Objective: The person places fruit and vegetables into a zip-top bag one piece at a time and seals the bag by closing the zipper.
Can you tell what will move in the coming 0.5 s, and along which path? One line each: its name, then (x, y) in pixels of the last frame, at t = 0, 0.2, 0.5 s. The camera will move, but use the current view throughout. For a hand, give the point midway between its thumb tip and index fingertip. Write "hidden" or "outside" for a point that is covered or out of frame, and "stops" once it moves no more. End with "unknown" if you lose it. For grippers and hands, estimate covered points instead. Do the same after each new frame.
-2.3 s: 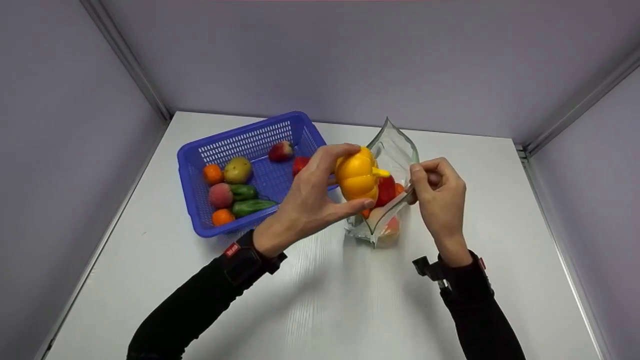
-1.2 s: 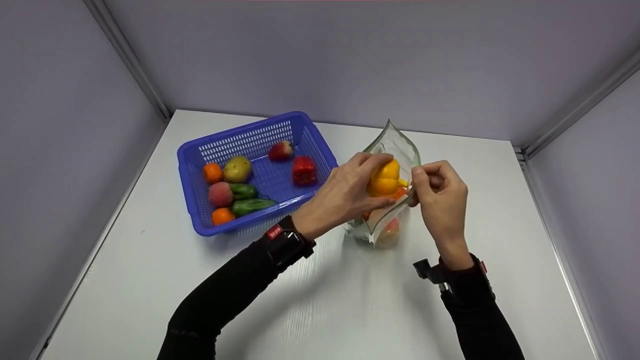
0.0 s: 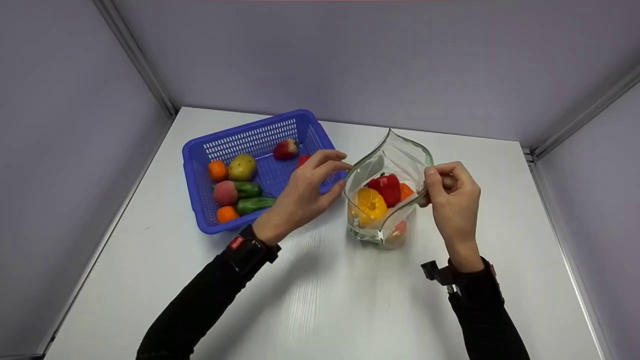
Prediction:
left hand: (346, 175) (313, 167) (267, 166)

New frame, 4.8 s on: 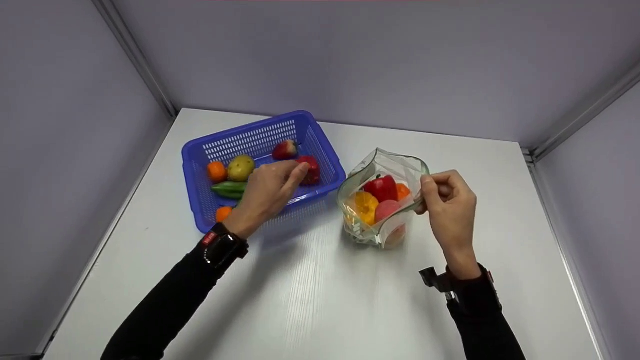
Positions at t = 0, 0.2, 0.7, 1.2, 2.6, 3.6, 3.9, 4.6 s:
green chili pepper: (256, 205) (256, 205) (256, 205) (261, 202) (262, 191) (336, 178) (356, 170) (387, 185)
left hand: (301, 176) (286, 177) (267, 182) (265, 196) (254, 193) (329, 182) (352, 174) (382, 189)

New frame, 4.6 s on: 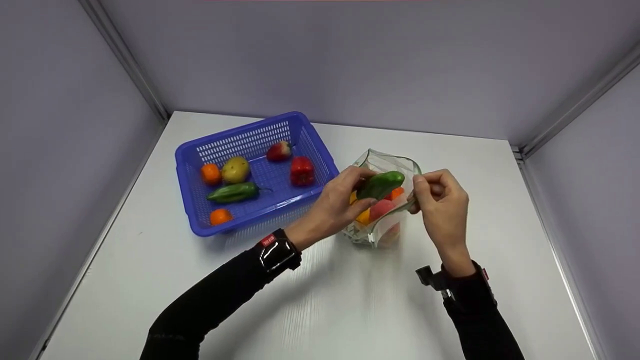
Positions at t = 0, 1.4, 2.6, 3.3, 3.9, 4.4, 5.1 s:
small orange: (221, 217) (221, 217) (221, 217) (221, 215) (220, 214) (222, 213) (266, 181)
left hand: (375, 189) (366, 200) (288, 189) (231, 203) (229, 217) (229, 217) (271, 185)

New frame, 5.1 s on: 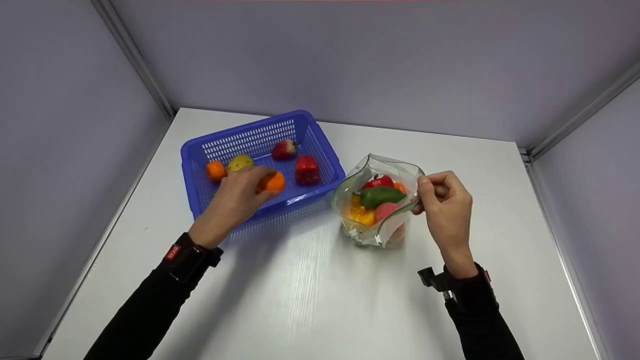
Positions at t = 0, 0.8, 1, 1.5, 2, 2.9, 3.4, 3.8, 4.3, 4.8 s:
clear zip-top bag: (377, 200) (379, 200) (380, 199) (382, 201) (383, 201) (378, 201) (393, 185) (412, 172) (389, 188) (383, 193)
small orange: (272, 182) (343, 194) (357, 199) (377, 203) (371, 204) (366, 232) stops
left hand: (276, 185) (344, 196) (358, 202) (380, 205) (376, 204) (334, 204) (359, 172) (386, 138) (360, 169) (332, 159)
right hand: (419, 181) (417, 181) (418, 181) (417, 182) (419, 183) (420, 182) (438, 159) (483, 130) (436, 169) (433, 176)

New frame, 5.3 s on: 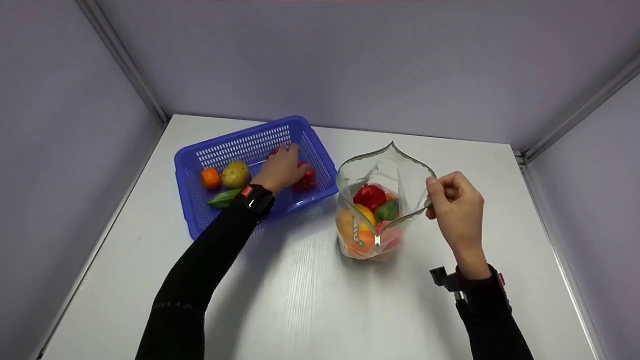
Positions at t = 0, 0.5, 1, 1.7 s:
red bell pepper: (305, 178) (307, 177) (307, 176) (303, 161)
left hand: (302, 157) (309, 160) (308, 171) (303, 161)

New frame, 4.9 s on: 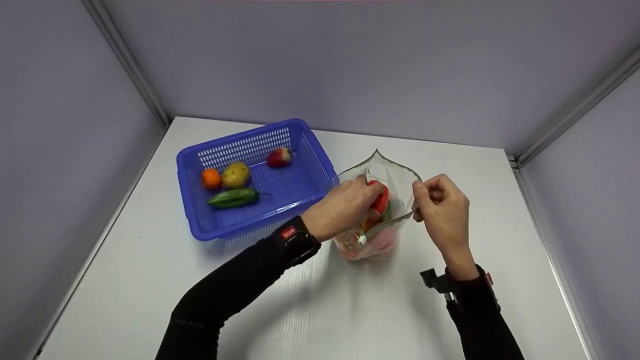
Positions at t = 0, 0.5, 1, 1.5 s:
red bell pepper: (378, 198) (373, 202) (363, 204) (363, 204)
left hand: (377, 207) (371, 205) (350, 195) (282, 181)

